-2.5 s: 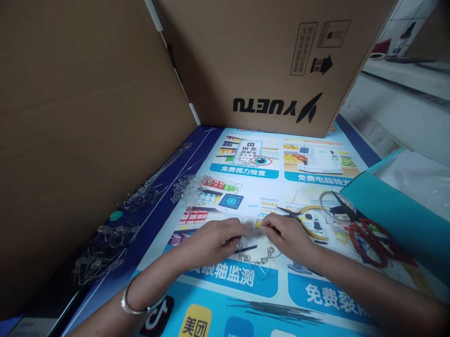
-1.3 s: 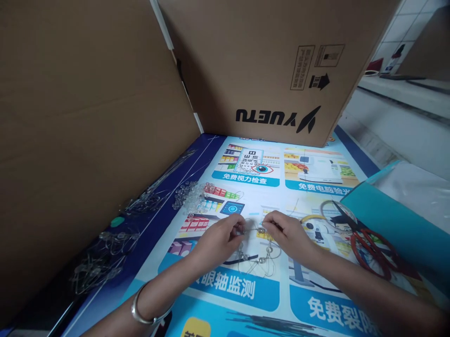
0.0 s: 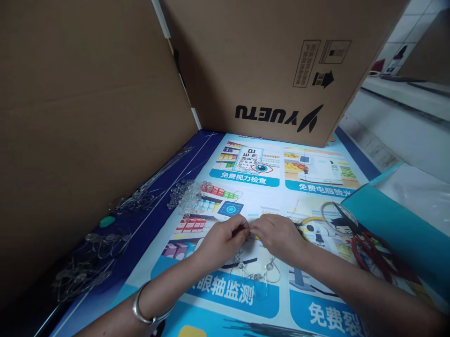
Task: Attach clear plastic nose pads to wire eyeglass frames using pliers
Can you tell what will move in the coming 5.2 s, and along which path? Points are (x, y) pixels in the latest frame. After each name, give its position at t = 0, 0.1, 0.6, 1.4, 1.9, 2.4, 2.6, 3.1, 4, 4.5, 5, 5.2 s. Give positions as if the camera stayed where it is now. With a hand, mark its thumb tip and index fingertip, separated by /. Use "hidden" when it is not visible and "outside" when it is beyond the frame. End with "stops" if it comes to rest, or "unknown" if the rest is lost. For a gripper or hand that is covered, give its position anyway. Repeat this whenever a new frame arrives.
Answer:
yellow-handled needle-nose pliers: (304, 224) (304, 224) (304, 224) (304, 224) (304, 224) (304, 224) (304, 224) (301, 228) (280, 247) stops
right hand: (254, 231)/(254, 231) (255, 231)/(255, 231) (259, 230)/(259, 233) (255, 237)/(253, 238) (256, 230)/(252, 230) (258, 229)/(255, 230) (257, 230)/(253, 231) (303, 243)/(301, 218) (285, 258)/(278, 240) (282, 256)/(277, 241) stops

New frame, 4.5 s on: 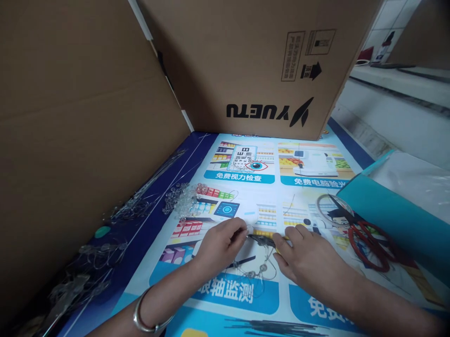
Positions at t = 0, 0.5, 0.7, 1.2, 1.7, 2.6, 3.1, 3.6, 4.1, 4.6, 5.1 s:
yellow-handled needle-nose pliers: (276, 242) (274, 244) (275, 245) (275, 246) (274, 246) (283, 243) (286, 244) (291, 239) (292, 239) (294, 239) (294, 229)
wire frame with clear plastic pieces: (252, 260) (252, 260) (251, 260) (251, 259) (251, 258) (252, 257) (253, 258) (252, 256) (252, 251) (250, 250) (254, 246)
left hand: (244, 232)/(246, 234) (244, 232)/(247, 233) (244, 233)/(249, 229) (242, 235)/(244, 237) (243, 233)/(244, 233) (245, 233)/(247, 233) (242, 239)/(248, 229) (241, 240)/(244, 234) (244, 223)/(248, 222) (253, 219)/(250, 222) (254, 210)/(252, 215)
right hand: (280, 252)/(275, 237) (278, 254)/(274, 240) (278, 255)/(273, 240) (277, 256)/(273, 241) (276, 258)/(271, 240) (285, 250)/(282, 241) (289, 250)/(286, 243) (295, 246)/(295, 242) (297, 237)/(309, 253) (301, 237)/(314, 252) (298, 233)/(304, 244)

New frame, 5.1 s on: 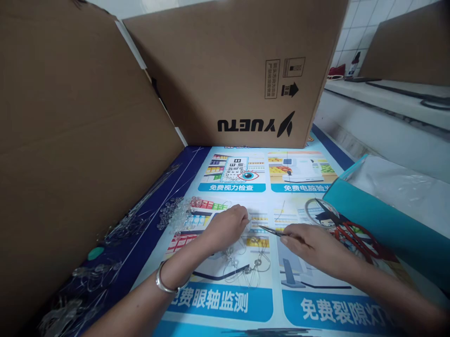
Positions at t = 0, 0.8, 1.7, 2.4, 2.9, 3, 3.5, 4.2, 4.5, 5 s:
yellow-handled needle-nose pliers: (281, 234) (275, 224) (276, 229) (282, 227) (285, 228) (286, 229) (287, 232) (288, 232) (286, 234) (292, 226)
wire frame with clear plastic pieces: (247, 254) (252, 250) (256, 258) (259, 255) (256, 257) stops
left hand: (246, 219)/(244, 223) (247, 215)/(245, 219) (245, 241)/(241, 241) (240, 240)/(242, 245) (235, 241)/(236, 248) (234, 241)/(235, 249) (233, 246)/(233, 245) (227, 207)/(225, 209) (226, 208)/(224, 210) (227, 210)/(226, 215)
right hand: (285, 238)/(293, 247) (274, 226)/(281, 230) (276, 236)/(277, 227) (283, 232)/(284, 223) (287, 233)/(287, 226) (287, 234)/(287, 227) (290, 238)/(286, 230) (290, 236)/(288, 229) (288, 238)/(288, 231) (295, 231)/(293, 225)

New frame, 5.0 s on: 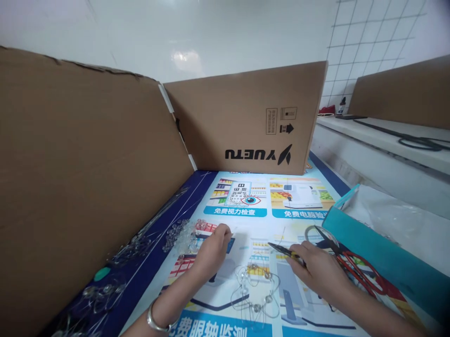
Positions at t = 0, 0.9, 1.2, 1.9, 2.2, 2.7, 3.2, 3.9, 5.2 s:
yellow-handled needle-nose pliers: (291, 254) (279, 266) (272, 268) (276, 267) (275, 268) (274, 268) (280, 259) (280, 266) (280, 268)
left hand: (228, 234)/(228, 239) (245, 261)/(247, 261) (248, 270)/(255, 265) (248, 249)/(246, 260) (252, 251)/(248, 265) (253, 254)/(252, 268) (234, 267)/(237, 268) (251, 287)/(256, 283) (249, 258)/(252, 260)
right hand: (293, 259)/(293, 252) (284, 270)/(279, 268) (275, 273)/(272, 278) (279, 273)/(275, 273) (278, 275)/(275, 270) (277, 274)/(275, 279) (284, 264)/(279, 262) (283, 270)/(277, 269) (284, 276)/(278, 265)

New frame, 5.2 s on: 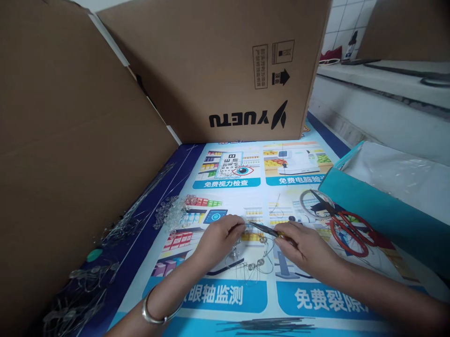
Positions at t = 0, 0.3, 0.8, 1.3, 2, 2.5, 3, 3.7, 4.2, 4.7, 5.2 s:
left hand: (243, 227)/(246, 228) (241, 227)/(242, 229) (243, 236)/(246, 226) (244, 240)/(246, 225) (243, 239)/(245, 226) (246, 234)/(246, 225) (247, 234)/(246, 221) (242, 226)/(246, 223) (244, 227)/(248, 231) (242, 224)/(244, 232) (241, 223)/(244, 231)

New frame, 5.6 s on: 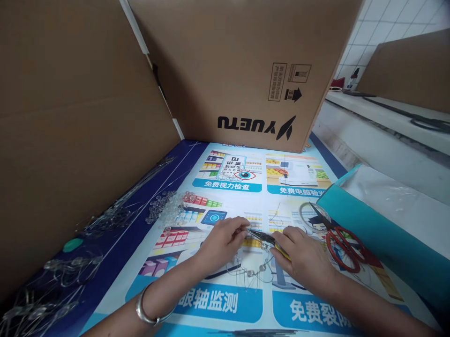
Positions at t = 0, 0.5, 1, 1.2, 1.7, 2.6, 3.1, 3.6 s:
yellow-handled needle-nose pliers: (274, 241) (274, 241) (284, 246) (286, 247) (284, 249) (288, 248) (276, 250) (273, 250)
left hand: (245, 232)/(251, 228) (255, 232)/(260, 234) (254, 231)/(256, 235) (253, 234)/(256, 238) (251, 232)/(254, 238) (250, 229)/(252, 234) (251, 232)/(253, 238) (252, 233)/(254, 239)
right hand: (276, 248)/(274, 237) (274, 248)/(273, 237) (284, 256)/(284, 245) (287, 257)/(288, 247) (286, 258)/(286, 249) (290, 259)/(287, 243) (278, 259)/(275, 244) (276, 259)/(273, 244)

